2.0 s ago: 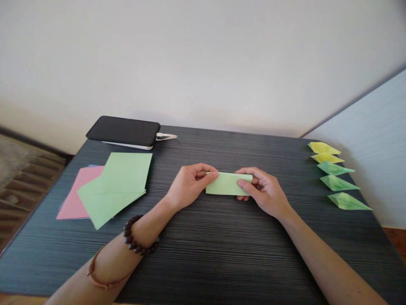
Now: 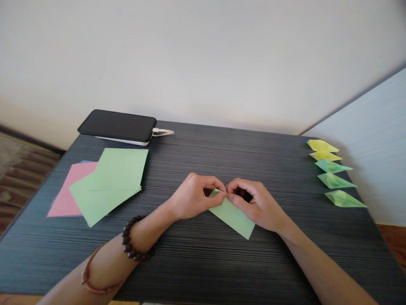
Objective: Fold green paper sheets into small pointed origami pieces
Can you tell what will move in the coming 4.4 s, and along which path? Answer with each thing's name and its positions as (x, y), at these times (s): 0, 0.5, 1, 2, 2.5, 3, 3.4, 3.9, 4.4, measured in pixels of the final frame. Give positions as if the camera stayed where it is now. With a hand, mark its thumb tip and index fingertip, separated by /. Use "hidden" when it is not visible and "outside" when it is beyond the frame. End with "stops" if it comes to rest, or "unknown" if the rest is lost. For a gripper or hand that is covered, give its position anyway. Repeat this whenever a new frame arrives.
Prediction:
folded light green paper: (232, 214) (225, 200) (222, 186) (226, 196) (229, 194) (239, 183) (226, 193) stops
left hand: (224, 195)/(225, 197) (219, 183)/(217, 186) (212, 170)/(210, 173) (223, 188)/(225, 190) (216, 185)/(219, 189) (207, 181)/(211, 184) (222, 184)/(224, 186) (214, 184)/(220, 185) (217, 181)/(218, 184)
right hand: (230, 197)/(230, 201) (236, 193)/(237, 203) (245, 183)/(244, 195) (233, 187)/(232, 192) (240, 183)/(238, 189) (252, 172)/(251, 181) (234, 183)/(232, 188) (240, 180)/(237, 186) (238, 180)/(237, 188)

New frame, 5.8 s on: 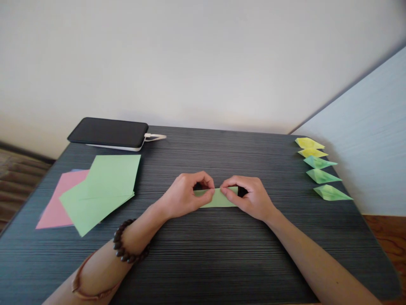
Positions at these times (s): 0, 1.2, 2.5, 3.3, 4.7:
folded light green paper: (217, 198) (217, 196) (216, 187) stops
left hand: (210, 192)/(212, 192) (213, 189)/(218, 185) (211, 189)/(214, 179) (211, 188)/(210, 179) (211, 185)/(214, 183)
right hand: (224, 190)/(222, 192) (224, 187)/(223, 188) (229, 184)/(223, 181) (229, 184)/(221, 178) (228, 182)/(228, 179)

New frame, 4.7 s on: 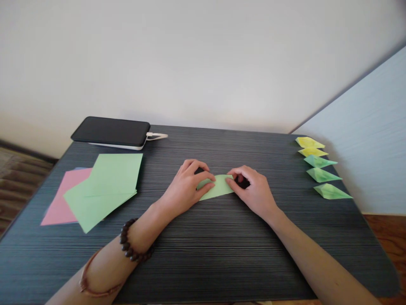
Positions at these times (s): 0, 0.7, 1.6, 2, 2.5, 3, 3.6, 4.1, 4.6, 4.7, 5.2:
left hand: (212, 183)/(215, 181) (209, 180)/(216, 175) (209, 182)/(219, 178) (210, 183)/(218, 177) (208, 182)/(217, 176) (208, 182)/(215, 176) (208, 183)/(217, 176) (208, 183)/(215, 178) (204, 183)/(217, 177) stops
right hand: (229, 181)/(228, 178) (231, 178)/(228, 177) (227, 177)/(229, 182) (226, 179)/(226, 180) (228, 183)/(224, 178) (230, 190)/(218, 180) (229, 193)/(217, 184) stops

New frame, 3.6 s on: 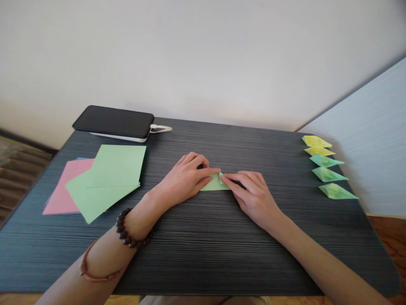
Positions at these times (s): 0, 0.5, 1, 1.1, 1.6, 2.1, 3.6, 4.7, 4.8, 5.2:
folded light green paper: (214, 181) (214, 182) (213, 182) (213, 182) (213, 182) (213, 183) (220, 182) (218, 183) (216, 189) (214, 197)
left hand: (212, 179)/(221, 171) (212, 179)/(219, 173) (209, 178)/(221, 173) (208, 178)/(221, 173) (207, 178)/(221, 173) (203, 178)/(222, 174) (221, 181)/(222, 174) (220, 185)/(218, 175) (221, 185)/(217, 178) (220, 183)/(218, 185)
right hand: (233, 189)/(221, 180) (232, 190)/(221, 182) (231, 190)/(220, 180) (232, 189)/(219, 180) (232, 189)/(219, 180) (232, 190)/(219, 181) (241, 192)/(232, 186) (235, 186)/(230, 173) (235, 186)/(229, 175) (235, 187)/(234, 191)

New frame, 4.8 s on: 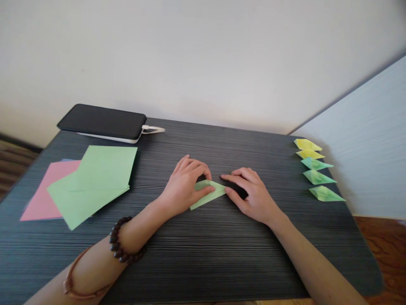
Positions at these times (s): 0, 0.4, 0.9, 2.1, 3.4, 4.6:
folded light green paper: (209, 191) (206, 200) (208, 201) (218, 175) (216, 171) (216, 171)
left hand: (214, 188)/(210, 181) (213, 185)/(211, 188) (213, 183)/(209, 191) (208, 176)/(205, 181) (213, 187)/(221, 181) (212, 189)/(223, 181)
right hand: (228, 189)/(222, 178) (228, 190)/(227, 194) (229, 186)/(232, 196) (232, 186)/(226, 182) (227, 180)/(231, 185) (229, 181)/(232, 183)

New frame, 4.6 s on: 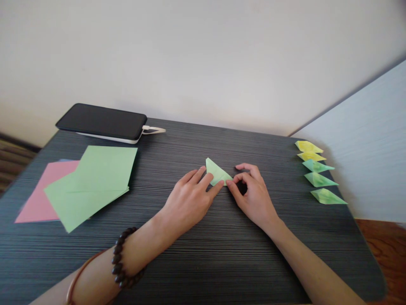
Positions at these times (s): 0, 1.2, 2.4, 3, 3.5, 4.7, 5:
right hand: (229, 182)/(233, 185) (233, 181)/(233, 178) (230, 185)/(232, 175) (234, 183)/(232, 174) (230, 184)/(231, 171) (236, 182)/(231, 171) (230, 182)/(227, 171)

